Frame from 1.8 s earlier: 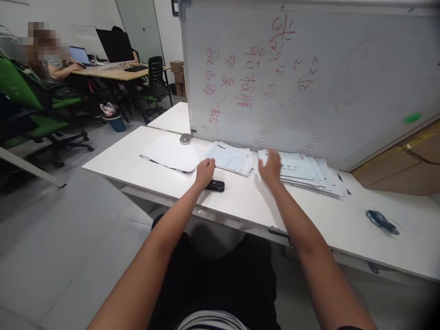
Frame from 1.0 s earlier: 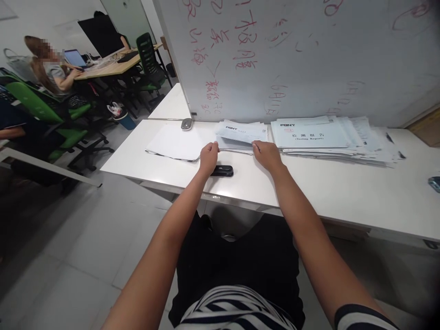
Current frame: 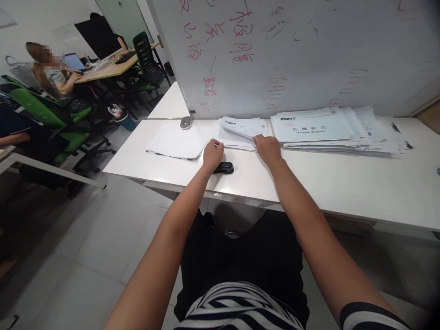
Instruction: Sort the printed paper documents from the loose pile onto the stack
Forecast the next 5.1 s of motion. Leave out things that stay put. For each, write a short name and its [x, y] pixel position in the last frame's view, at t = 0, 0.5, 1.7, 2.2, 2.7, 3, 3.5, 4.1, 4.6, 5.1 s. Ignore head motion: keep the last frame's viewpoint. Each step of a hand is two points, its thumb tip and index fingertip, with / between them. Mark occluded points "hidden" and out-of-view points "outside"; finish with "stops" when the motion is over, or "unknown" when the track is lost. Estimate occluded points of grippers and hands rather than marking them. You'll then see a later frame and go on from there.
PONY report sheets with dense table: [242, 131] [241, 127] [240, 130] [240, 130] [241, 130] [241, 129] [241, 129] [246, 125] [253, 115] [258, 124]
left hand: [223, 143]/[222, 146] [233, 150]/[230, 144] [236, 152]/[229, 139] [232, 149]/[220, 141] [231, 148]/[219, 141] [231, 149]/[220, 142] [224, 147]/[220, 141] [220, 125]/[217, 126] [232, 118]/[228, 125] [210, 155]/[206, 161]
right hand: [255, 138]/[256, 140] [256, 141]/[253, 136] [246, 144]/[250, 141] [246, 144]/[250, 141] [247, 144]/[251, 141] [247, 144]/[251, 141] [247, 143]/[251, 142] [247, 141]/[250, 141] [247, 139]/[250, 136] [275, 145]/[269, 138]

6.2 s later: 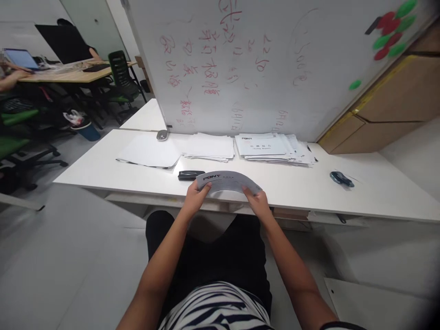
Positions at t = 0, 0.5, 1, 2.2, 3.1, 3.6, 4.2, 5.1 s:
PONY report sheets with dense table: [228, 182] [234, 195] [222, 198] [221, 205] [247, 195] [270, 139] [262, 144] [262, 144]
left hand: [210, 183]/[209, 179] [202, 177]/[196, 174] [202, 181]/[198, 179] [185, 157]/[193, 165] [201, 177]/[194, 178] stops
right hand: [244, 187]/[241, 183] [247, 203]/[247, 200] [234, 201]/[234, 197] [232, 214]/[235, 205] [265, 201]/[265, 199] [284, 141]/[287, 142] [216, 157]/[217, 152] [217, 156]/[218, 152]

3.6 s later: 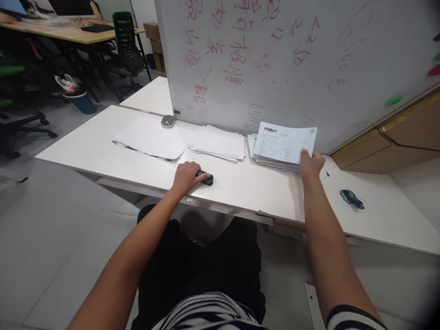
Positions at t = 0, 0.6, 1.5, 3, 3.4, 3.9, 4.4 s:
PONY report sheets with dense table: [285, 144] [277, 149] stops
PONY report sheets with QR codes: [218, 142] [218, 142] [218, 142] [221, 142] [222, 142] [221, 142] [227, 133]
right hand: [302, 149]/[304, 150] [225, 156]/[226, 150] [225, 154]/[227, 149] [226, 155]/[227, 148] [226, 155]/[226, 150] [227, 153]/[229, 145] [237, 148]/[237, 136]

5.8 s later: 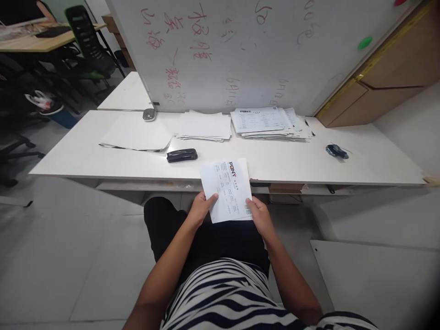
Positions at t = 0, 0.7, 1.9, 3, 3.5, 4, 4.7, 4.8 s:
PONY report sheets with QR codes: [226, 190] [230, 186] [237, 171] [220, 170] [215, 169] [216, 169] [215, 170] [219, 168]
left hand: [218, 194]/[217, 191] [217, 192]/[219, 186] [194, 163]/[193, 163] [184, 156]/[183, 152] [185, 157]/[184, 153] [189, 154]/[185, 155] [187, 153]/[182, 149] [186, 152]/[183, 151]
right hand: [246, 199]/[243, 203] [244, 192]/[243, 188] [247, 185]/[246, 190] [233, 177]/[233, 176] [229, 175]/[229, 173] [229, 176]/[230, 178] [232, 175]/[232, 171] [237, 175]/[237, 171]

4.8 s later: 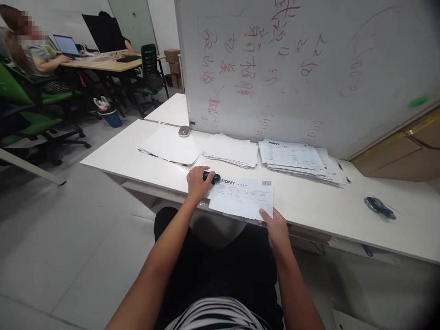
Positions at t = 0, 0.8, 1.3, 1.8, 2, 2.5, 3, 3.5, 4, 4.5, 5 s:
PONY report sheets with QR codes: [242, 196] [288, 152] [292, 156] stops
white sheets with sparse print: [230, 149] [230, 149] [230, 149] [235, 148] [235, 147] [233, 143] [270, 179] [243, 221] [251, 218] [258, 195] [270, 203]
left hand: [212, 173]/[210, 170] [215, 175]/[211, 175] [214, 173]/[211, 173] [214, 174]/[211, 173] [214, 174]/[211, 173] [214, 173]/[211, 173] [212, 185]/[214, 181] [222, 222]/[222, 221] [226, 219]/[222, 219] [224, 196]/[226, 194] [226, 202]/[229, 204]
right hand: [261, 209]/[260, 203] [308, 158]/[309, 162] [237, 161]/[239, 153] [241, 159]/[238, 160] [245, 159]/[242, 157] [245, 156]/[246, 161] [274, 203]/[268, 199] [245, 238]/[239, 234] [281, 228]/[278, 218] [273, 208]/[271, 204] [279, 215]/[281, 207]

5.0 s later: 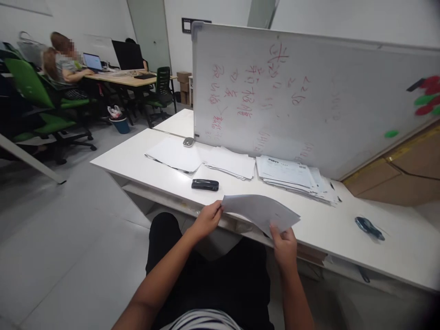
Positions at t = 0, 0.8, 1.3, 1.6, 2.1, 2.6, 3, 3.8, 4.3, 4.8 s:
white sheets with sparse print: [261, 211] [241, 221] [237, 209] [235, 209] [235, 206] [235, 203] [236, 204] [235, 206] [268, 215] [257, 203]
left hand: [222, 209]/[224, 211] [210, 183]/[206, 182] [208, 182]/[206, 181] [212, 186]/[207, 185] [213, 187]/[207, 185] [223, 172]/[214, 179] [221, 174]/[215, 181] [217, 163]/[209, 172] [231, 202]/[225, 190] [239, 202]/[238, 196]
right hand: [270, 225]/[272, 218] [256, 230]/[262, 220] [252, 217]/[256, 207] [253, 215]/[252, 208] [254, 210]/[252, 205] [253, 209]/[252, 204] [253, 208]/[253, 205] [253, 205]/[251, 202] [291, 226]/[289, 219] [270, 212]/[272, 206]

